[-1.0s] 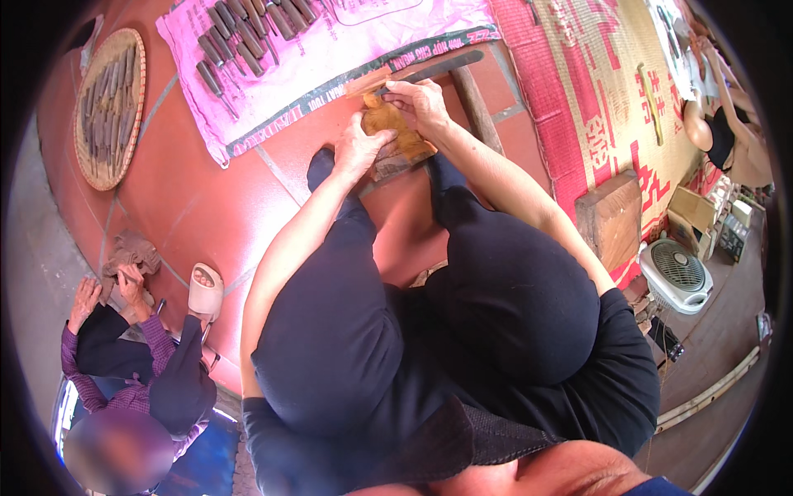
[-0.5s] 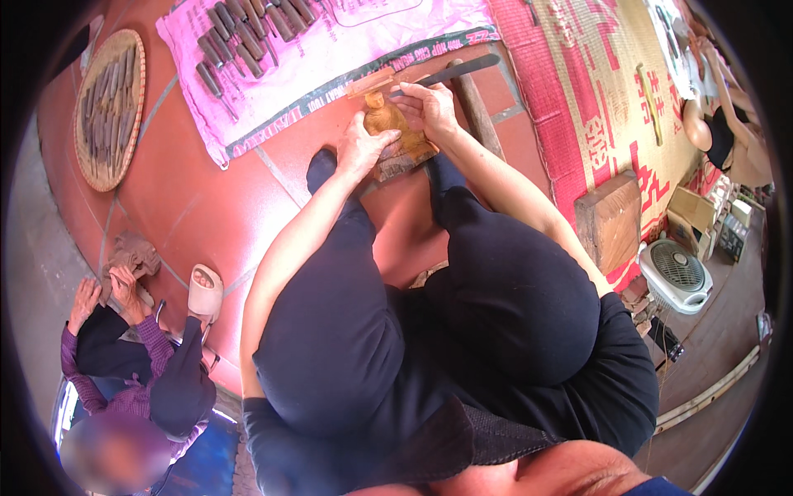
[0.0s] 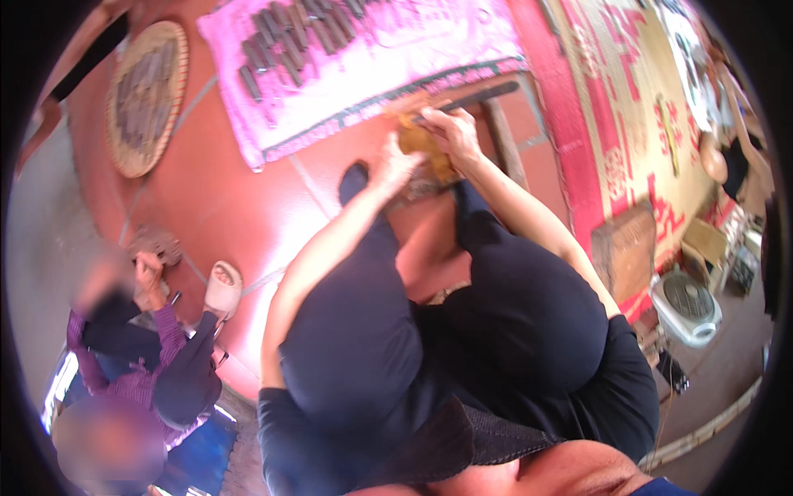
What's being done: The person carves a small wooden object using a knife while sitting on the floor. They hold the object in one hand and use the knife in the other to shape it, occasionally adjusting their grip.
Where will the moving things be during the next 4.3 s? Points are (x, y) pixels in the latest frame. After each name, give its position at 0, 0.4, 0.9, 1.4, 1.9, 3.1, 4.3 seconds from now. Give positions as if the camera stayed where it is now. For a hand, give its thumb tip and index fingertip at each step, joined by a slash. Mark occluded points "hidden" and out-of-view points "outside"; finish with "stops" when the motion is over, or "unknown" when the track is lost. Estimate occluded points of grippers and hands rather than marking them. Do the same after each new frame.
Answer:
left hand: (423, 153)/(403, 135) (433, 151)/(411, 131) (437, 148)/(412, 127) (436, 149)/(412, 128) (437, 147)/(414, 126) (438, 144)/(409, 124) (423, 152)/(407, 133)
right hand: (430, 111)/(429, 111) (434, 111)/(434, 110) (435, 105)/(439, 107) (437, 100)/(438, 103) (442, 100)/(441, 104) (440, 100)/(436, 100) (433, 107)/(434, 112)

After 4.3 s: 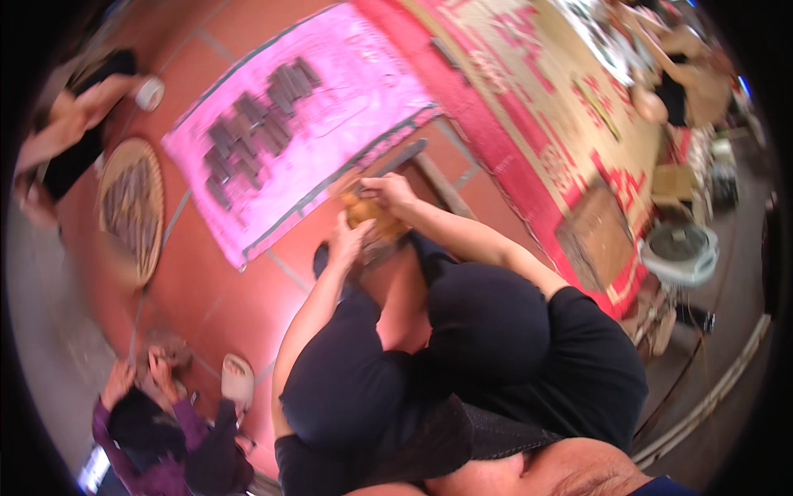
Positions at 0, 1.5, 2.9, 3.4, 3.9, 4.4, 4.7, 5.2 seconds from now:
long dark carving knife: (390, 166) (587, 210) (418, 166) (293, 220) (303, 231) (309, 228) (311, 231) (317, 181)
thick wooden mallet stick: (444, 190) (444, 190) (444, 190) (450, 197) (449, 176) (400, 70) (402, 72) (399, 89)
left hand: (375, 220)/(357, 208) (295, 286)/(289, 281) (318, 240)/(315, 221) (298, 214)/(311, 215) (307, 223)/(319, 221) (315, 225)/(326, 225) (314, 224)/(327, 222) (323, 189)/(345, 170)
right hand: (370, 178)/(373, 181) (575, 203)/(575, 206) (422, 209)/(425, 207) (450, 224)/(455, 193) (455, 211)/(465, 185) (417, 91)/(416, 76) (426, 101)/(425, 79) (352, 217)/(356, 214)

